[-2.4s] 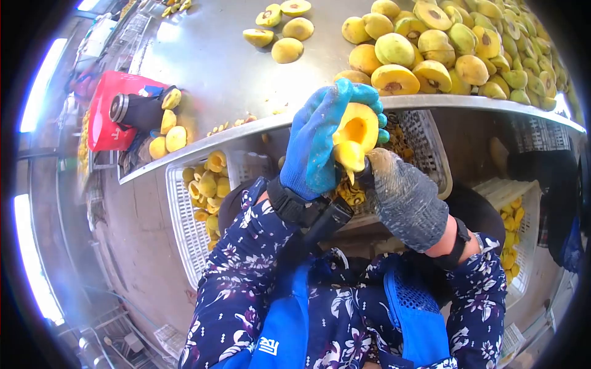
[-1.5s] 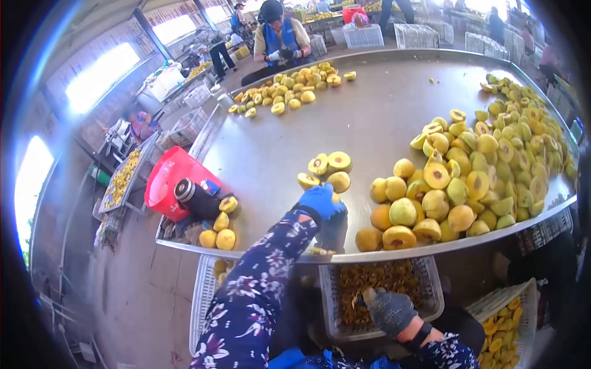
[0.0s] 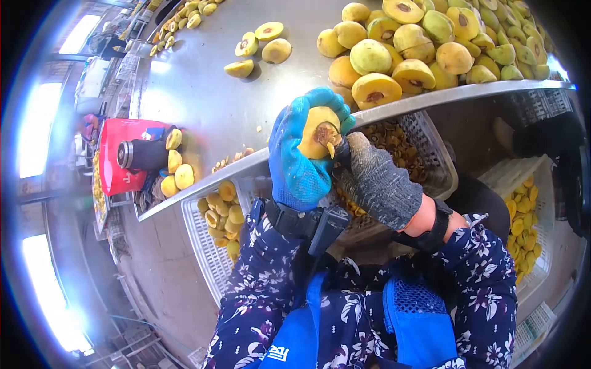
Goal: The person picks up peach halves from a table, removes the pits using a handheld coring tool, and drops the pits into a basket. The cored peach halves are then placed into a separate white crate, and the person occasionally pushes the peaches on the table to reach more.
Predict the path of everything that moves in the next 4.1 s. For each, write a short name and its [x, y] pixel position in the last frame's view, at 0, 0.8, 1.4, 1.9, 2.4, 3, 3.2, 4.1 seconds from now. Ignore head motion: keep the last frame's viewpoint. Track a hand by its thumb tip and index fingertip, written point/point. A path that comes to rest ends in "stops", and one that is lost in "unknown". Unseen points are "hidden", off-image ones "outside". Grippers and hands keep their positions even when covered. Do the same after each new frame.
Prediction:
black-handled coring tool: [340, 150] [348, 178] [383, 179] [368, 192] [353, 183] [338, 142] [337, 143] [344, 167]
golden peach half: [319, 132] [332, 144] hidden hidden hidden hidden hidden hidden
yellow peach half: [269, 31] [269, 31] [269, 31] [269, 31] [274, 71] [311, 127] [312, 129] [333, 145]
yellow peach half: [276, 51] [276, 51] [276, 51] [276, 51] [272, 113] stops
yellow peach half: [239, 68] [239, 68] [239, 68] [230, 82] [221, 98] [227, 97] stops
left hand: [290, 103]/[323, 94] [303, 110]/[350, 107] [222, 181]/[221, 171] [268, 27]/[250, 13] [282, 79]/[271, 61] [284, 103]/[311, 88] [284, 103]/[314, 89] [320, 106]/[349, 115]
right hand: [335, 164]/[341, 148] [347, 226]/[340, 214] [395, 180]/[395, 180] [383, 189]/[384, 186] [366, 189]/[367, 185] [337, 159]/[339, 139] [336, 158]/[341, 142] [335, 185]/[347, 167]

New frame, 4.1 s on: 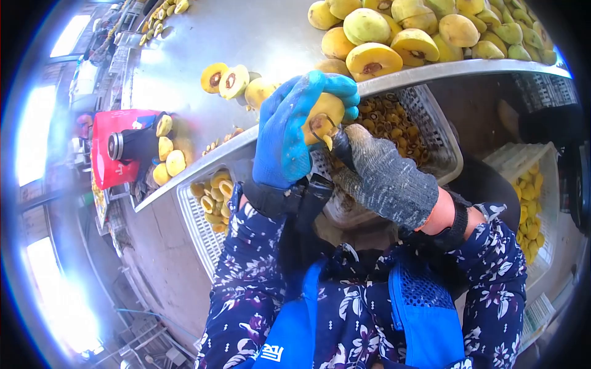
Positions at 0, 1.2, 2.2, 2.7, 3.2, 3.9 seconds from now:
black-handled coring tool: [339, 145] [374, 174] [342, 131] [344, 131] [344, 147] [348, 164]
yellow peach half: [261, 92] [261, 92] [290, 106] [317, 114] [317, 126] [333, 134]
left hand: [306, 75]/[342, 85] [190, 159]/[189, 148] [262, 79]/[294, 70] [283, 82]/[331, 78] [274, 82]/[330, 84] [334, 104]/[351, 101]
right hand: [329, 165]/[343, 145] [390, 169]/[390, 169] [335, 155]/[345, 133] [339, 153]/[345, 131] [331, 174]/[338, 147] [340, 197]/[333, 159]

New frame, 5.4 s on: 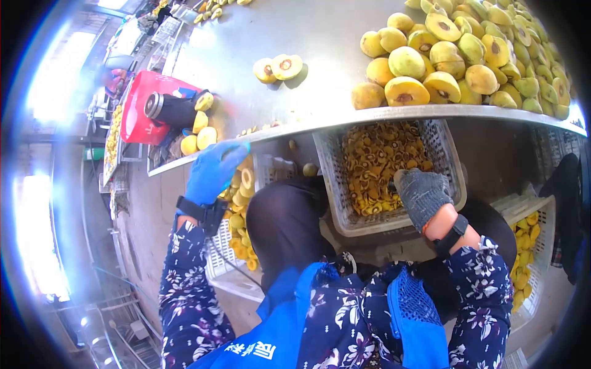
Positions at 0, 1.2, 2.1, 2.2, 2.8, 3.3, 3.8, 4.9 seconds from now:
black-handled coring tool: [392, 186] [374, 137] [368, 150] [369, 153] [375, 173] [376, 176] [382, 199] [375, 167]
pale greenish peach half: [286, 66] [339, 110] [364, 126] [366, 129] [383, 142] [387, 146] [371, 152] [366, 146]
left hand: [245, 154]/[239, 135] [302, 73]/[347, 75] [355, 99]/[370, 100] [362, 102]/[375, 102] [387, 117]/[400, 126] [390, 124]/[405, 126] [394, 160]/[409, 151] [352, 101]/[386, 119]
right hand: [406, 184]/[404, 181] [358, 153]/[370, 137] [354, 167]/[367, 150] [354, 172]/[367, 154] [363, 196]/[369, 185] [363, 201]/[365, 180] [369, 226]/[369, 224] [375, 174]/[382, 165]

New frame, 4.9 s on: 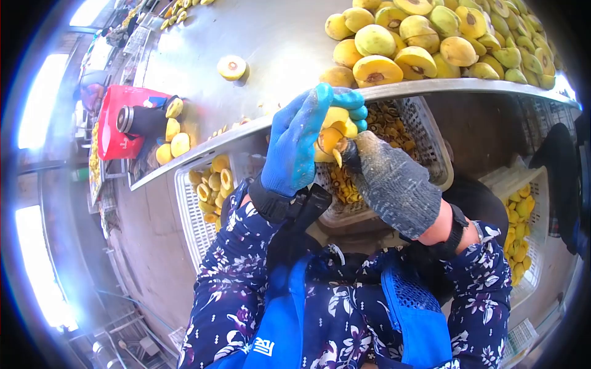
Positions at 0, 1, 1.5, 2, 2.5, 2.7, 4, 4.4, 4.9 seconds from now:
black-handled coring tool: [349, 155] [352, 156] [344, 136] [352, 117] [356, 115] [354, 119] [356, 155] [370, 154] [365, 174]
yellow peach half: [232, 67] [232, 67] [250, 70] [329, 99] [333, 97] [336, 98] [356, 117] [348, 106] [353, 126]
left hand: [311, 87]/[353, 101] [212, 78]/[201, 76] [244, 65]/[242, 55] [311, 75]/[316, 65] [313, 69]/[325, 55] [314, 68]/[339, 60] [341, 90]/[361, 83] [372, 107]/[375, 88] [375, 128]/[382, 109]
right hand: [349, 162]/[356, 151] [375, 160]/[372, 155] [327, 157]/[337, 137] [348, 123]/[352, 113] [355, 125]/[355, 113] [342, 130]/[352, 118] [340, 174]/[343, 136] [353, 185]/[348, 169] [346, 201]/[346, 189]

